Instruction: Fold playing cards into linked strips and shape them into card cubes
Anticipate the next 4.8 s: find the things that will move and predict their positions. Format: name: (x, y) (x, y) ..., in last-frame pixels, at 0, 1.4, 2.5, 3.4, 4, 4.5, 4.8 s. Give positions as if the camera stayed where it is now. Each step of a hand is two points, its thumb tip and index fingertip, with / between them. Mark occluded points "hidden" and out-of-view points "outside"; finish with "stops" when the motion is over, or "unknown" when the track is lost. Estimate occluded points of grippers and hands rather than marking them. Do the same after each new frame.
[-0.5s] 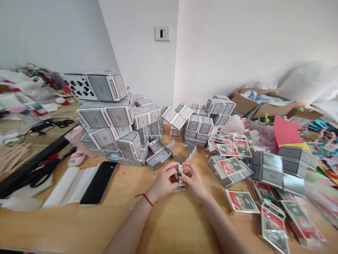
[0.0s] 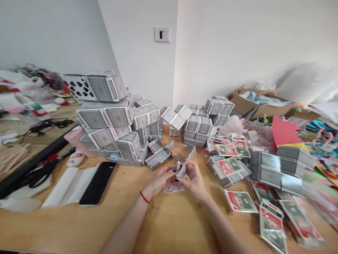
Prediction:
folded grey-backed card pair: (181, 170) (179, 170) (176, 167) (174, 174) (196, 164) stops
six of diamonds playing card: hidden hidden (175, 184) (176, 182) (176, 181) (172, 174) (169, 169)
red diamond number card: hidden hidden hidden hidden hidden (177, 183) (180, 176)
left hand: (177, 170)/(180, 169) (177, 178)/(178, 163) (173, 175)/(175, 160) (171, 167)/(170, 175) (171, 188)/(170, 175) (168, 172)/(168, 174) (164, 168)/(164, 169)
right hand: (179, 179)/(185, 166) (183, 169)/(181, 161) (179, 175)/(177, 165) (175, 179)/(175, 179) (194, 164)/(196, 172) (183, 178)/(181, 169) (182, 182)/(184, 171)

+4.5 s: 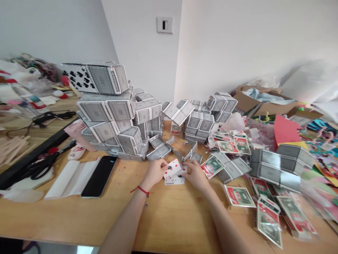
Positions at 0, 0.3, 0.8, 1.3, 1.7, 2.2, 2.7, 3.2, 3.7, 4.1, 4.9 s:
six of diamonds playing card: (172, 169) (170, 164) (175, 166) (177, 168) (177, 169) (177, 169) (179, 167) (179, 168) (178, 169) (178, 169) (176, 167)
red diamond number card: (177, 178) (180, 171) (183, 169) (184, 168) (184, 169) (184, 168) (171, 166) (187, 167) (186, 168) (186, 168) (182, 166)
left hand: (168, 167)/(168, 169) (165, 163)/(165, 164) (171, 164)/(168, 160) (172, 165)/(170, 171) (172, 165)/(172, 167) (172, 166)/(171, 167) (172, 164)/(174, 165) (177, 168)/(178, 165) (176, 166)/(175, 167) (172, 165)/(173, 167) (171, 164)/(173, 167)
right hand: (183, 173)/(182, 165) (183, 177)/(185, 167) (183, 166)/(183, 168) (184, 166)/(182, 168) (184, 164)/(182, 171) (181, 168)/(179, 169) (183, 166)/(180, 168) (183, 168)/(181, 168) (181, 167)/(180, 169) (181, 168)/(180, 169) (182, 167)/(181, 173)

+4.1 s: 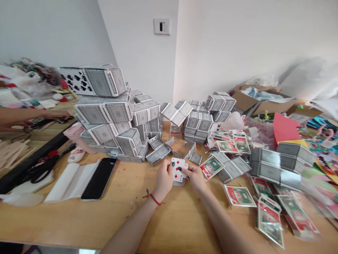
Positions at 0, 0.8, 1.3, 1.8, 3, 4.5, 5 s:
six of diamonds playing card: (177, 170) (176, 168) (179, 169) (174, 166) (179, 172) (179, 172) (181, 177)
left hand: (172, 166)/(173, 168) (170, 165)/(173, 168) (176, 171)/(179, 165) (169, 166)/(171, 163) (174, 166)/(177, 167) (174, 165)/(174, 164) (173, 169)/(175, 169)
right hand: (180, 169)/(180, 169) (182, 168)/(180, 174) (182, 167)/(180, 170) (180, 170)/(179, 176) (184, 167)/(183, 166) (185, 165)/(183, 165) (184, 169)/(183, 169)

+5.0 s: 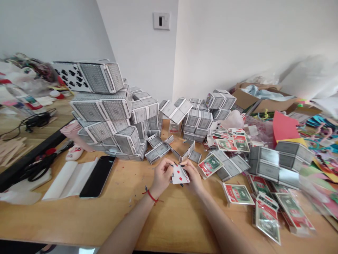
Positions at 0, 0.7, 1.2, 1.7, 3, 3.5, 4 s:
six of diamonds playing card: (180, 175) (175, 168) (175, 170) (175, 167) (174, 167) (176, 167) (175, 173)
left hand: (172, 167)/(173, 167) (176, 166)/(176, 166) (171, 165)/(171, 173) (177, 165)/(174, 164) (169, 161)/(172, 164) (171, 164)/(174, 163) (170, 166)/(172, 167)
right hand: (183, 167)/(182, 167) (181, 165)/(180, 168) (178, 169)/(177, 172) (183, 163)/(183, 166) (179, 165)/(179, 163) (180, 165)/(180, 163) (179, 168)/(179, 168)

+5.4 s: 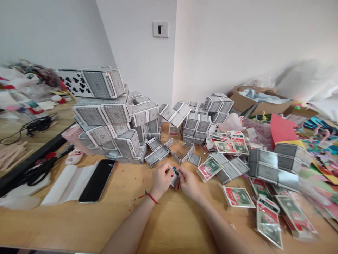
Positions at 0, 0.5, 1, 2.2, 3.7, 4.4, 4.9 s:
six of diamonds playing card: (173, 176) (174, 171) (175, 168) (169, 160) (174, 169) (177, 169) (178, 167)
left hand: (172, 168)/(171, 175) (170, 166)/(169, 171) (167, 166)/(170, 156) (164, 162)/(165, 156) (175, 177)/(174, 179) (177, 178)/(176, 182) (177, 170)/(178, 162)
right hand: (177, 172)/(174, 176) (175, 171)/(177, 174) (178, 169)/(176, 172) (186, 165)/(184, 162) (178, 171)/(177, 163) (180, 170)/(181, 166) (177, 177)/(183, 164)

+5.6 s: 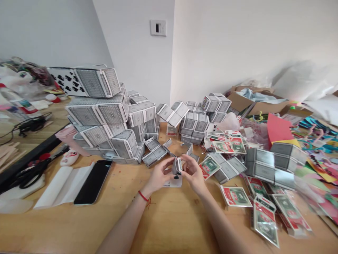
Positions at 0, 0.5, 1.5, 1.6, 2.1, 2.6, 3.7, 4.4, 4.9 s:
six of diamonds playing card: (176, 166) (175, 168) (176, 168) (174, 165) (174, 166) (169, 174) (192, 162) stops
red diamond number card: (180, 166) (179, 168) (179, 168) (177, 165) (176, 166) (172, 174) (192, 162) stops
ace of diamonds playing card: (174, 181) (174, 181) (174, 181) (174, 181) (174, 181) hidden (173, 178) (164, 164) (168, 173)
left hand: (177, 177)/(176, 158) (172, 174)/(176, 160) (172, 174)/(177, 161) (170, 172)/(175, 159) (173, 173)/(175, 159) (169, 164)/(168, 173) (169, 182)/(170, 171) (160, 165)/(162, 164) (165, 172)/(166, 171)
right hand: (180, 172)/(184, 156) (180, 168)/(177, 161) (182, 167)/(178, 172) (180, 169)/(175, 168) (179, 169)/(176, 168) (173, 179)/(175, 180) (189, 163)/(190, 158) (173, 180)/(173, 166) (182, 176)/(179, 169)

